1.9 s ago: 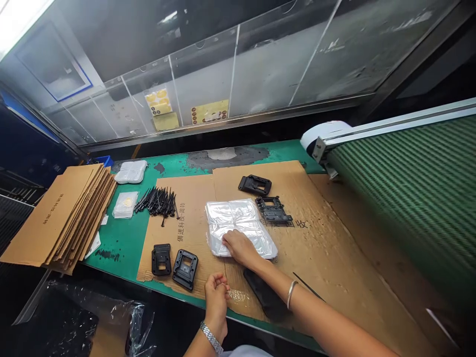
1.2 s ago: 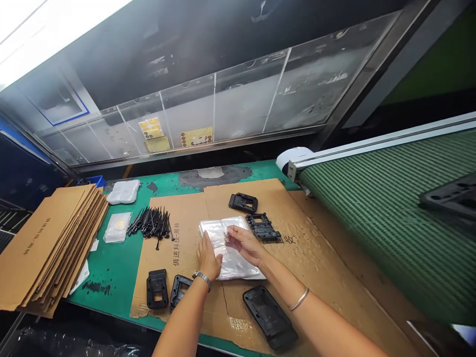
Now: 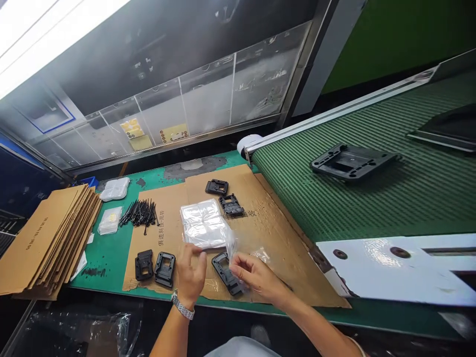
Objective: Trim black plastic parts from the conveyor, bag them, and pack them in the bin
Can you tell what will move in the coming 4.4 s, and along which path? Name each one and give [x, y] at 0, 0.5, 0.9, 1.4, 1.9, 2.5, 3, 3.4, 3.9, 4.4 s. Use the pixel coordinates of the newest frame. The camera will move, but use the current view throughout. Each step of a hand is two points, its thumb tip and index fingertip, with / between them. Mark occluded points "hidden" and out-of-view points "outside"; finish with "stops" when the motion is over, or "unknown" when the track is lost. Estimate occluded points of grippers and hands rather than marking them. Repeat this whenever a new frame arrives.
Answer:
black plastic molded part: [227, 274] [227, 274] [227, 274] [240, 283] [236, 294] [222, 283] [238, 278] [234, 312] [209, 337] outside
clear plastic bag: [238, 254] [221, 267] [217, 286] [203, 276] [220, 275] [227, 279] [250, 285] [245, 321] [219, 350] outside
left hand: [208, 255]/[207, 253] [209, 268]/[205, 270] [207, 279]/[208, 269] [194, 270]/[198, 270] [212, 291]/[217, 289] [253, 303]/[253, 293] [286, 341]/[278, 312] [215, 283]/[212, 280] [200, 319]/[193, 308] outside/[163, 353]
right hand: [227, 264]/[237, 274] [227, 257]/[234, 263] [208, 282]/[215, 289] [248, 287]/[250, 292] [245, 297]/[245, 298] [240, 289]/[237, 263] [255, 282]/[256, 280] [265, 312]/[259, 308] outside/[213, 308] outside

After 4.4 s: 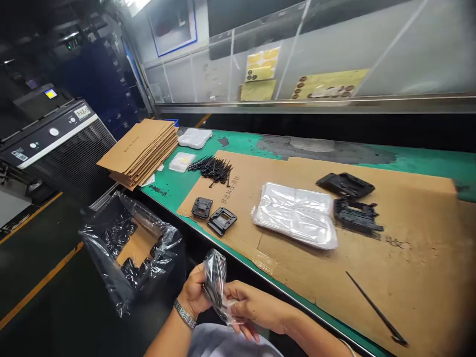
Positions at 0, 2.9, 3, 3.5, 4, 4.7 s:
black plastic molded part: hidden [313, 281] [293, 279] [299, 265] [305, 275] [311, 293]
thin black trimming tool: [376, 307] [376, 307] [376, 307] [344, 295] [344, 300] [326, 316]
left hand: [216, 269]/[220, 267] [314, 283]/[310, 274] [298, 278]/[295, 272] [301, 258]/[304, 258] [309, 268]/[311, 268] [339, 294]/[344, 286]
right hand: [225, 313]/[225, 313] [354, 316]/[332, 290] [424, 321]/[386, 298] [414, 320]/[381, 305] [390, 298]/[378, 318] [371, 318]/[372, 345]

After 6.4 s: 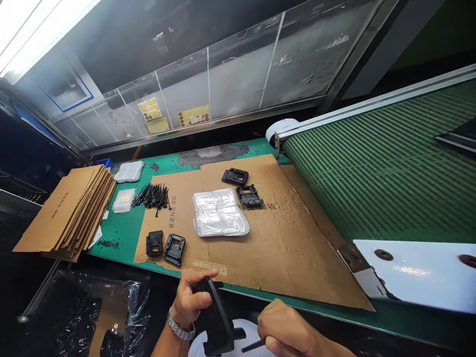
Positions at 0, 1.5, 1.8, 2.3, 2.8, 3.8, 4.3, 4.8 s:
black plastic molded part: [216, 317] [234, 310] [240, 276] [231, 303] [221, 299] [205, 290] [224, 266] [240, 266]
thin black trimming tool: [257, 345] [271, 311] [262, 303] [248, 290] [248, 313] [280, 254] [287, 255] [287, 255]
left hand: [206, 296]/[213, 274] [233, 294]/[236, 275] [216, 255]/[216, 242] [226, 270]/[225, 259] [214, 267]/[213, 257] [211, 269]/[223, 263] [220, 269]/[226, 272] [204, 256]/[203, 254]
right hand: [270, 342]/outside [265, 326]/[249, 315] [249, 295]/[248, 296] [251, 287]/[262, 309] [255, 313]/[269, 341] [282, 257]/[278, 254] [228, 261]/[220, 250] [214, 225]/[214, 226]

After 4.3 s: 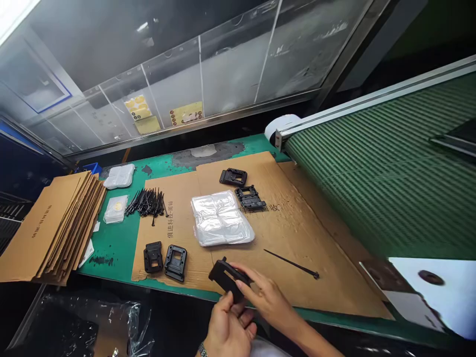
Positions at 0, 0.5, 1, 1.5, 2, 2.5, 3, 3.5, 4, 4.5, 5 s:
black plastic molded part: [229, 280] [245, 276] [245, 276] [245, 276] [245, 276] [245, 276] [245, 276] [243, 270] [256, 302] [241, 280] [254, 271]
clear plastic bag: hidden hidden [216, 216] [211, 211] [228, 245] [270, 250] [228, 256] [222, 263] [244, 271] [242, 277] [265, 281]
left hand: [228, 289]/[236, 292] [208, 273]/[206, 269] [207, 233]/[208, 221] [206, 233]/[197, 214] [219, 237]/[222, 243] [247, 259]/[244, 264] [224, 254]/[218, 244] [204, 255]/[209, 246] [228, 278]/[235, 270] [263, 298]/[268, 301] unknown
right hand: [237, 281]/[226, 266] [216, 234]/[215, 234] [208, 227]/[216, 231] [207, 208]/[211, 218] [232, 248]/[245, 258] [243, 270]/[262, 273] [230, 257]/[235, 260] [258, 287]/[261, 287] [275, 308]/[275, 308] [271, 303]/[269, 277] [286, 291]/[276, 273]

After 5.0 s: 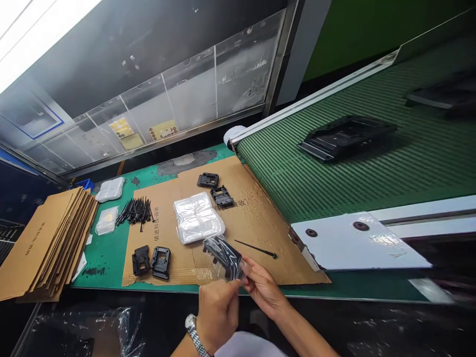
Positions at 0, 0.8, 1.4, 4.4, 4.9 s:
black plastic molded part: [225, 258] [216, 270] [204, 279] hidden hidden
clear plastic bag: [224, 260] [222, 277] [215, 282] hidden hidden
black plastic molded part: [347, 138] [347, 138] [347, 138] [347, 138] [249, 212]
right hand: [235, 263]/[235, 254] [233, 277]/[227, 274] [257, 288]/[256, 283] [240, 163]/[234, 164] [258, 212]/[253, 216]

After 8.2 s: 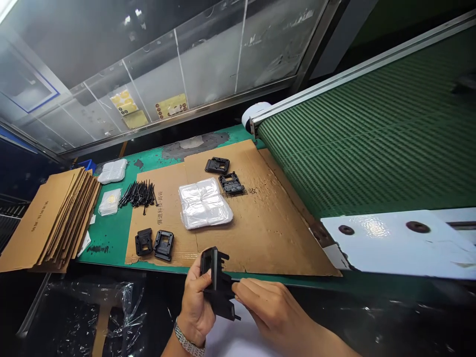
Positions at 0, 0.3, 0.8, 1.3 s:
black plastic molded part: [218, 283] [222, 302] [229, 318] [212, 302]
thin black trimming tool: [234, 283] [231, 260] [230, 284] [240, 288]
left hand: [220, 270]/[215, 253] [221, 283]/[215, 254] [220, 301]/[226, 284] [211, 287]/[213, 271]
right hand: [243, 289]/[241, 307] [241, 263]/[241, 278] [237, 281]/[237, 303] [246, 300]/[238, 304]

